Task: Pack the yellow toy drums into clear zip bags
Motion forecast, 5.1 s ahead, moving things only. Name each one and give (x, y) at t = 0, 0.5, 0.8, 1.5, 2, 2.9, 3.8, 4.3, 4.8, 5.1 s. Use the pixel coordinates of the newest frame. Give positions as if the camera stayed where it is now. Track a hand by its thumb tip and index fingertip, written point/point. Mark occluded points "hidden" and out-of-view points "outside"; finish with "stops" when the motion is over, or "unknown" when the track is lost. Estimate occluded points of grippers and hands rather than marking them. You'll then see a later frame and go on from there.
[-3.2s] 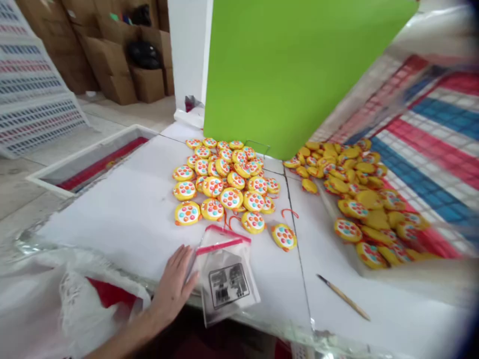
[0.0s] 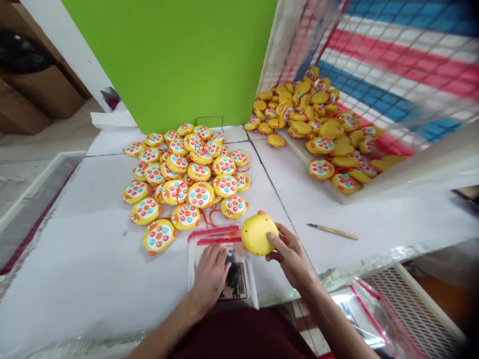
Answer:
yellow toy drum: (259, 234) (246, 233) (241, 274) (231, 256) (232, 293) (229, 289) (230, 284) (224, 287) hidden hidden
yellow toy drum: (234, 206) (234, 206) (234, 206) (234, 206) (234, 206) (234, 206) (234, 206) (234, 206) (248, 211) (258, 225)
clear printed plastic bag: (227, 276) (228, 279) (225, 284) (232, 291) (232, 287) (228, 285) (227, 283) (223, 285) hidden hidden
pink peel-off strip: (219, 240) (210, 246) (218, 245) (209, 252) (231, 250) (216, 250) (298, 256) stops
left hand: (225, 260)/(228, 251) (225, 263)/(226, 251) (224, 264)/(231, 255) (215, 267)/(217, 258) (216, 251)/(217, 258) (214, 257)/(219, 257) (206, 256)/(207, 258) (197, 264)/(187, 273) (170, 270)/(172, 259) (226, 262)/(229, 251)
right hand: (266, 235)/(262, 230) (258, 231)/(254, 226) (252, 274)/(243, 264) (241, 259)/(234, 241) (239, 264)/(240, 273) (245, 242)/(241, 244) (243, 252)/(244, 252) (255, 237)/(247, 237) (243, 215)/(245, 203) (263, 227)/(253, 222)

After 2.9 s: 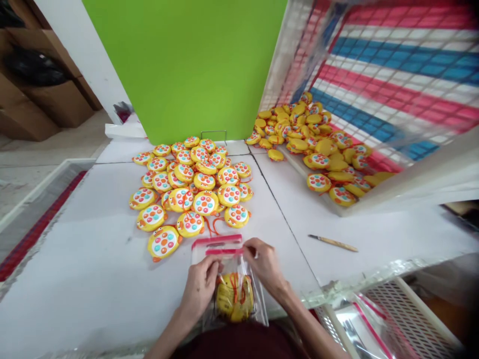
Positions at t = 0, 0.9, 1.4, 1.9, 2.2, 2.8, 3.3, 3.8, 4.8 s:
yellow toy drum: (237, 215) (237, 215) (237, 215) (251, 219) (261, 232) (234, 245) (231, 258) (236, 290) (232, 302)
clear printed plastic bag: hidden hidden hidden (233, 290) (234, 288) (238, 291) (236, 293) (240, 293) (234, 301)
pink peel-off strip: (227, 251) (298, 257) stops
pink peel-off strip: hidden hidden hidden (229, 251) (228, 250) (213, 256) (250, 249) (240, 252) (235, 253)
left hand: (220, 262)/(225, 263) (211, 262)/(212, 265) (203, 269)/(193, 277) (179, 272)/(180, 262) (230, 269)/(233, 258) (230, 279)/(239, 272) (212, 258)/(215, 259) (220, 257)/(221, 265) (215, 262)/(218, 268)
right hand: (249, 249)/(245, 251) (247, 260)/(248, 260) (259, 245)/(251, 245) (247, 222)/(248, 211) (267, 233)/(257, 229) (237, 255)/(232, 241) (234, 268)/(234, 255) (236, 286)/(234, 283) (226, 266)/(223, 268)

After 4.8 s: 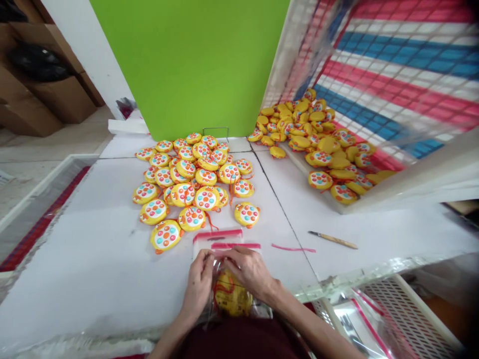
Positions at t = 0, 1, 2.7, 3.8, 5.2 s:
yellow toy drum: (246, 213) (246, 213) (260, 208) (253, 258) (242, 299)
pink peel-off strip: (236, 245) (294, 244) (302, 247) stops
pink peel-off strip: hidden hidden (232, 244) (216, 249) (231, 247)
left hand: (216, 255)/(219, 260) (210, 259)/(209, 264) unknown
right hand: (226, 259)/(223, 261) (311, 250)/(310, 254) (251, 215)/(247, 206) (253, 263)/(246, 241) (228, 257)/(228, 262)

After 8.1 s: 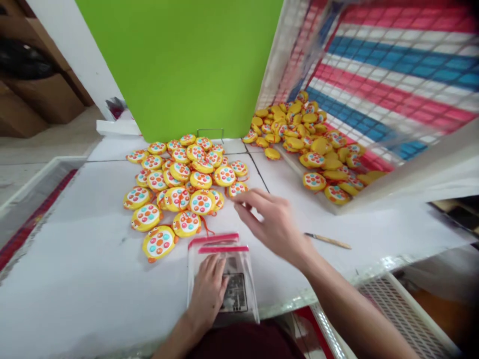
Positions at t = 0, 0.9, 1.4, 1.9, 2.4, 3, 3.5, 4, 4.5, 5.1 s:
yellow toy drum: (225, 176) (245, 237) (235, 248) (230, 266) (230, 272) (228, 286) (235, 308) (233, 302) (234, 298) (237, 296)
clear printed plastic bag: (228, 287) (227, 288) (229, 291) (231, 295) (230, 293) (230, 292) (232, 299) (232, 298) (233, 292) (235, 291)
pink peel-off strip: (224, 249) (215, 252) (208, 254) (209, 254) (227, 251) (217, 253) (228, 253) (226, 250) (291, 238) (285, 233)
left hand: (223, 275)/(226, 260) (220, 268)/(220, 247) (225, 270)/(230, 272) (219, 279)/(223, 282) (204, 267)/(204, 260) (211, 255)/(212, 262) (212, 257)/(212, 267) (217, 263)/(221, 270) (213, 262)/(214, 266) (211, 265)/(213, 268)
right hand: (245, 215)/(239, 208) (249, 233)/(243, 228) (244, 254)/(239, 232) (240, 272)/(231, 246) (239, 275)/(230, 251) (224, 276)/(222, 267) (223, 270)/(226, 275) (217, 262)/(218, 264) (307, 244)/(306, 249) (244, 260)/(243, 257)

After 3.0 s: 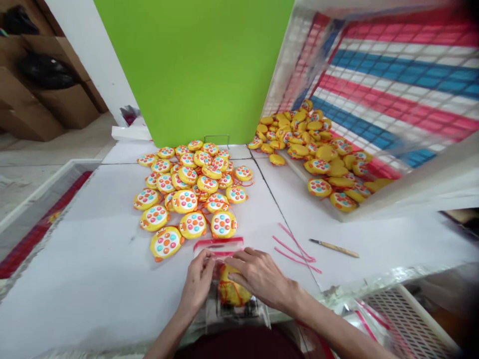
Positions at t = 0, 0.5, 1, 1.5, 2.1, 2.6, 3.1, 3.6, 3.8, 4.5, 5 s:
yellow toy drum: (235, 286) (241, 309) (239, 303) (240, 299) (242, 298) (242, 299) (238, 286) (238, 288) (238, 287) hidden hidden
pink peel-off strip: (224, 254) (234, 255) (232, 252) (298, 245) (291, 239) stops
left hand: (218, 256)/(218, 263) (219, 258)/(219, 268) (223, 265)/(227, 272) (219, 264)/(220, 268) (218, 266)/(218, 270) (216, 272)/(212, 278) (218, 265)/(213, 265) stops
right hand: (230, 277)/(228, 269) (229, 272)/(231, 277) (223, 264)/(224, 267) (314, 251)/(313, 257) (250, 264)/(249, 261) (262, 270)/(256, 274) (252, 257)/(251, 264) (251, 257)/(254, 268) (252, 258)/(254, 267) (251, 243)/(245, 238) (225, 240)/(216, 216)

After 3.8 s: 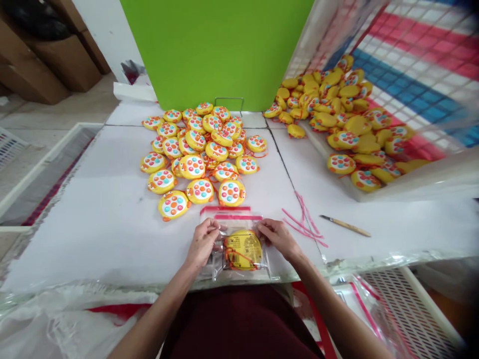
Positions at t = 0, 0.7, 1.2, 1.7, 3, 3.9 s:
yellow toy drum: (231, 192) (231, 192) (229, 193) (257, 210) (263, 221) (265, 238)
clear printed plastic bag: hidden (238, 248) (238, 248) (238, 248) (238, 253) (243, 260)
right hand: (258, 226)/(259, 234) (259, 212)/(253, 207) (232, 208)/(224, 184) (256, 214)/(254, 196) (275, 216)/(269, 217) (277, 236)/(264, 229)

